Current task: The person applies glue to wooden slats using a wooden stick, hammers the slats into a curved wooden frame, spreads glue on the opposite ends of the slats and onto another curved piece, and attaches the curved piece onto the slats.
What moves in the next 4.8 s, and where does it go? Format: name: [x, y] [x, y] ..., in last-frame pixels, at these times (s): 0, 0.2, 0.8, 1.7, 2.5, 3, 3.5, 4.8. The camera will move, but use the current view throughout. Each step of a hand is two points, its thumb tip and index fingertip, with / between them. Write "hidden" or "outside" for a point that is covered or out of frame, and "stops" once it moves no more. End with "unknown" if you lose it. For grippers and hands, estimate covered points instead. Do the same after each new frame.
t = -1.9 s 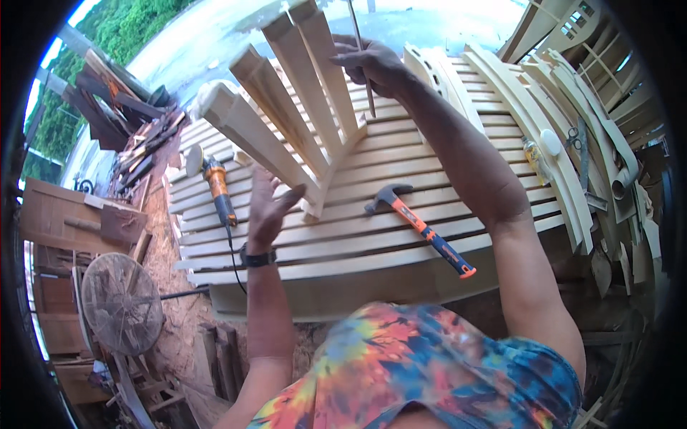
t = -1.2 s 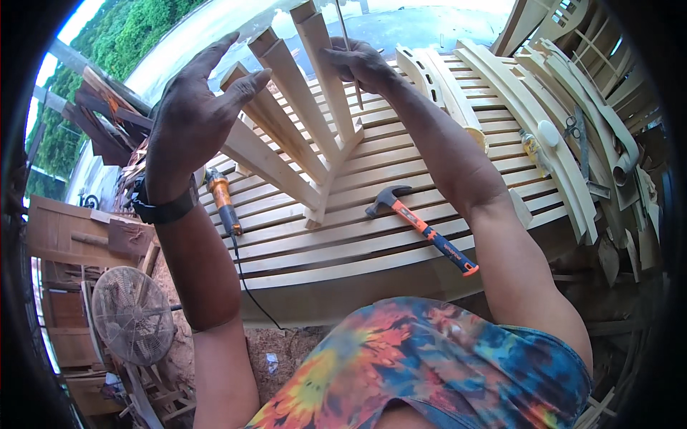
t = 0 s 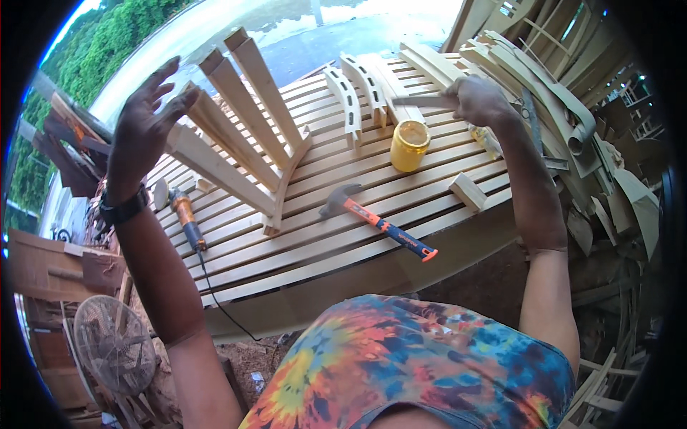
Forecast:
flat wooden glue stick: [432, 102] [449, 113] [449, 120] [229, 134] [227, 122] [227, 118] [234, 127] [220, 129]
curved wooden frame with four upright slats: [247, 145] [247, 145] [247, 145] [257, 140] [260, 138] stops
left hand: [193, 88]/[178, 57] [189, 93]/[177, 60] [186, 154]/[137, 113] [231, 151]/[214, 128] [233, 151]/[217, 130] [234, 148]/[222, 134] [234, 147]/[221, 131] [234, 146]/[221, 127]
right hand: [454, 104]/[444, 88] [446, 112]/[448, 113] [468, 140]/[462, 127] [271, 147]/[251, 128] [276, 124]/[250, 115] [275, 113]/[254, 108] [275, 128]/[257, 114] [265, 131]/[236, 115]

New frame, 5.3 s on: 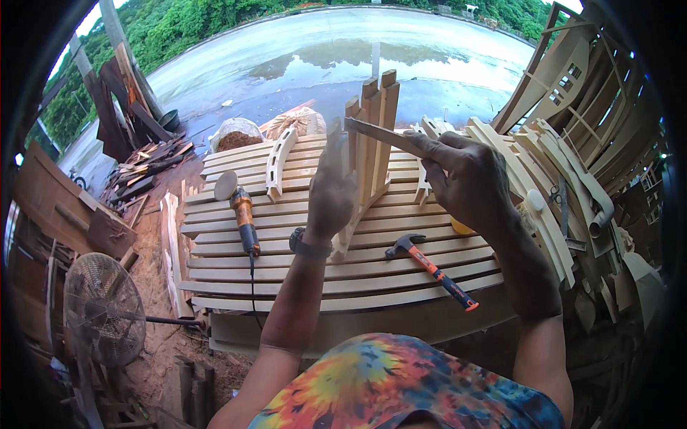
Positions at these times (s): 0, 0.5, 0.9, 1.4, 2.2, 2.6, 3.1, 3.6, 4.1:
flat wooden glue stick: [391, 138] [385, 142] [398, 136] [397, 130] [395, 138] [402, 120] [398, 129] [401, 123] [393, 134]
left hand: [350, 169]/[342, 149] [351, 169]/[343, 149] [352, 171]/[341, 146] [331, 138]/[341, 120] [342, 151]/[351, 133] stops
right hand: [430, 156]/[412, 134] [428, 161]/[404, 143] [441, 154]/[422, 137] [426, 159]/[408, 133] [446, 152]/[416, 136] [444, 136]/[421, 116] [441, 149]/[416, 123] [441, 144]/[420, 124] [441, 155]/[416, 135]

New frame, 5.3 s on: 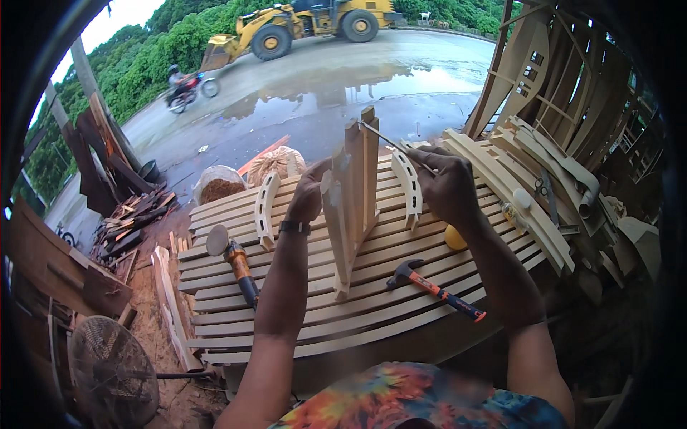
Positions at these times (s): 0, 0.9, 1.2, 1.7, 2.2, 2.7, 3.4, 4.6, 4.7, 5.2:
flat wooden glue stick: [397, 147] [461, 181] [476, 215] [498, 213] [449, 173] [393, 140] [390, 147] [400, 137] [398, 136] [412, 128]
curved wooden frame with four upright slats: [351, 204] [344, 203] [343, 204] [342, 206] [333, 208] [346, 206] [350, 206] [352, 203] stops
left hand: [336, 173]/[343, 155] [315, 166]/[323, 156] [338, 169]/[338, 158] [337, 169]/[334, 157] [281, 182]/[291, 174] [318, 172]/[336, 163] [340, 173]/[352, 161] stops
right hand: [425, 162]/[411, 148] [480, 185]/[471, 176] [486, 213]/[486, 213] [503, 215]/[501, 214] [466, 192]/[456, 178] [426, 152]/[407, 138] [432, 151]/[411, 136] [430, 156]/[414, 137] [432, 155]/[416, 136] [442, 139]/[430, 123]

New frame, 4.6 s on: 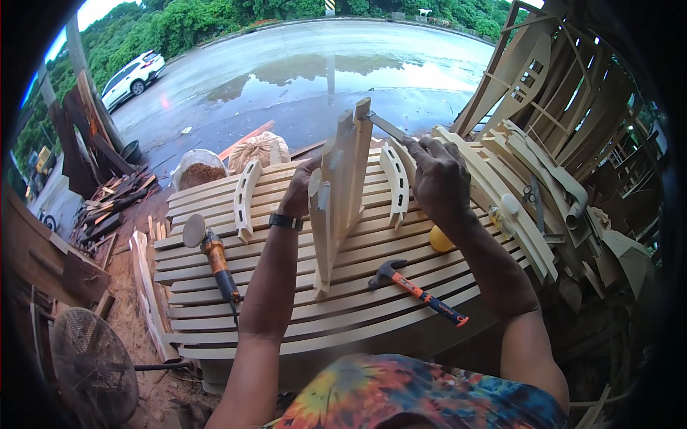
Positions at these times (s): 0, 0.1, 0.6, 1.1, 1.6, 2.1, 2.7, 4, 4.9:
flat wooden glue stick: [395, 132] [394, 131] [409, 124] [404, 126] [413, 125] [402, 121] [412, 120] [405, 133] [387, 136]
right hand: [425, 155]/[410, 133] [429, 155]/[413, 133] [440, 139]/[429, 121] [434, 139]/[423, 121] [444, 136]/[434, 119] [432, 130]/[419, 118] [445, 131]/[432, 118] [432, 144]/[433, 142] [420, 151]/[405, 137]

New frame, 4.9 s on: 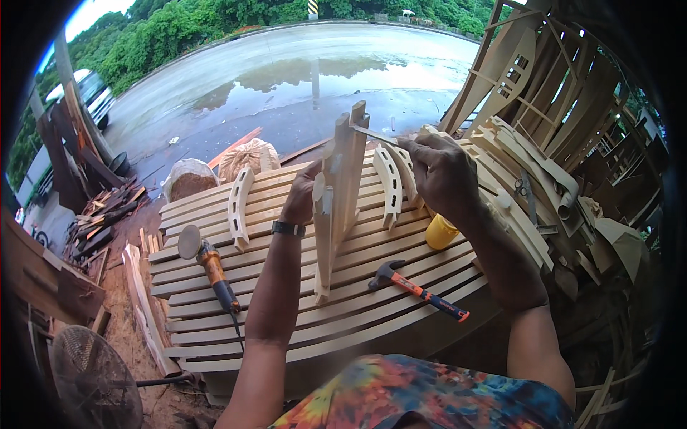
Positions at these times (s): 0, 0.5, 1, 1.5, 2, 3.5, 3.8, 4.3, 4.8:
flat wooden glue stick: [384, 138] [399, 131] [387, 132] [382, 143] [383, 137] [390, 122] [392, 114] [484, 156] [491, 182]
left hand: [328, 172]/[339, 151] [330, 173]/[340, 152] [331, 169]/[343, 155] [332, 166]/[344, 153] [331, 167]/[344, 154] [310, 170]/[321, 163] [318, 168]/[330, 159] [325, 171]/[333, 155] [309, 304]/[290, 282]
right hand: [417, 151]/[402, 139] [429, 142]/[416, 129] [419, 138]/[408, 122] [418, 150]/[409, 134] [416, 146]/[407, 130] [422, 139]/[419, 137] [429, 130]/[421, 116] [502, 180]/[499, 157] [505, 200]/[501, 185]

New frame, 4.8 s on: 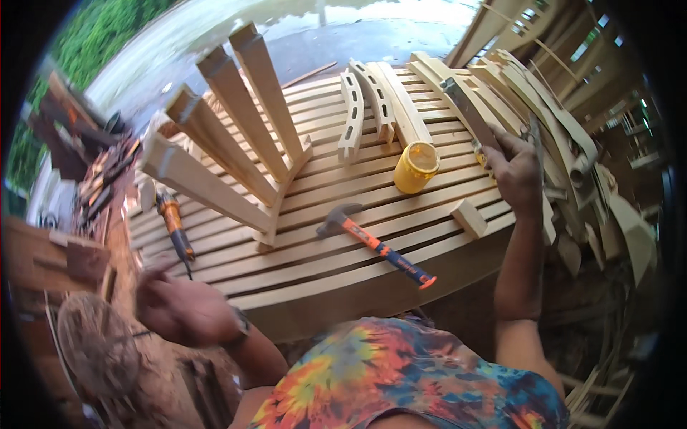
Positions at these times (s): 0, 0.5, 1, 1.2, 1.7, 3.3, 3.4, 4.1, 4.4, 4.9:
flat wooden glue stick: [472, 118] [495, 154] [476, 153] [485, 153] [484, 147] [491, 113] [486, 106] [497, 187] [497, 240] [512, 218]
curved slotted wooden rail: [351, 115] [351, 115] [351, 115] [357, 113] [361, 114] [338, 318] [331, 325] [349, 322] [350, 336] [354, 344]
left hand: [178, 272]/[162, 249] [361, 210]/[350, 201] [348, 164]/[308, 156] [356, 153]/[319, 141] [360, 162]/[351, 141] [345, 349]/[330, 316] [342, 344]/[329, 321] [336, 329]/[347, 309] [341, 341]/[349, 316] [344, 353]/[344, 322]
right hand: [490, 145]/[487, 124] [501, 167]/[493, 152] [486, 165]/[475, 150] [492, 164]/[481, 150] [490, 158]/[480, 143] [486, 134]/[477, 123] [484, 138]/[475, 127] [476, 265]/[459, 252] [516, 264]/[496, 254] [518, 240]/[504, 228]

